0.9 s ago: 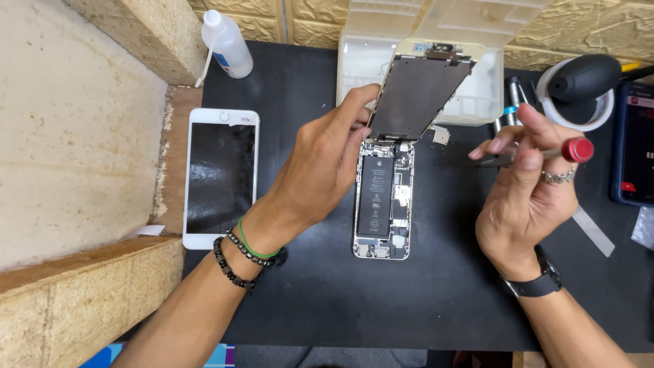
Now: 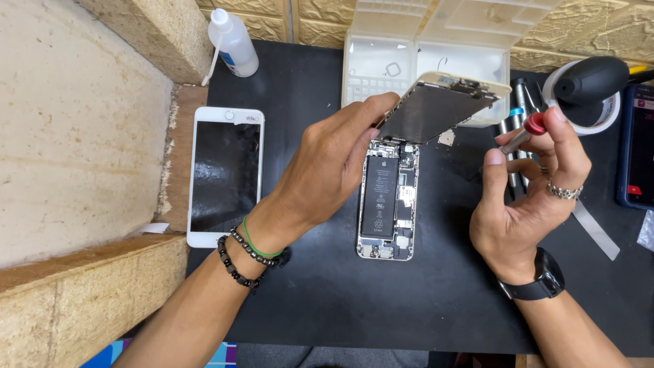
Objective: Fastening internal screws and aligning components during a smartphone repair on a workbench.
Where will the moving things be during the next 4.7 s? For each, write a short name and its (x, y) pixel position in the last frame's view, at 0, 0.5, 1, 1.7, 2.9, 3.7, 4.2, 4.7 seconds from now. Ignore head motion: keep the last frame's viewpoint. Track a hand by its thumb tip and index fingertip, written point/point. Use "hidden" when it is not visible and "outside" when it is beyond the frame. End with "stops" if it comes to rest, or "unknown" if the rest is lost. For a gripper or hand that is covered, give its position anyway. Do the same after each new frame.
red-capped precision screwdriver: (514, 142) (489, 154) (438, 157) (430, 138) (415, 139) (416, 139) (408, 147) (410, 142)
opened phone's display panel: (439, 108) (434, 108) (433, 108) (428, 103) stops
left hand: (370, 130)/(397, 106) (367, 131)/(388, 117) (363, 129)/(387, 118) (361, 128)/(384, 118) (357, 130)/(383, 120) stops
right hand: (497, 150)/(555, 116) (475, 157)/(531, 146) (421, 157)/(479, 150) (413, 143)/(471, 134) (399, 140)/(448, 135) (405, 141)/(452, 136) (388, 146)/(438, 146) (403, 147)/(442, 138)

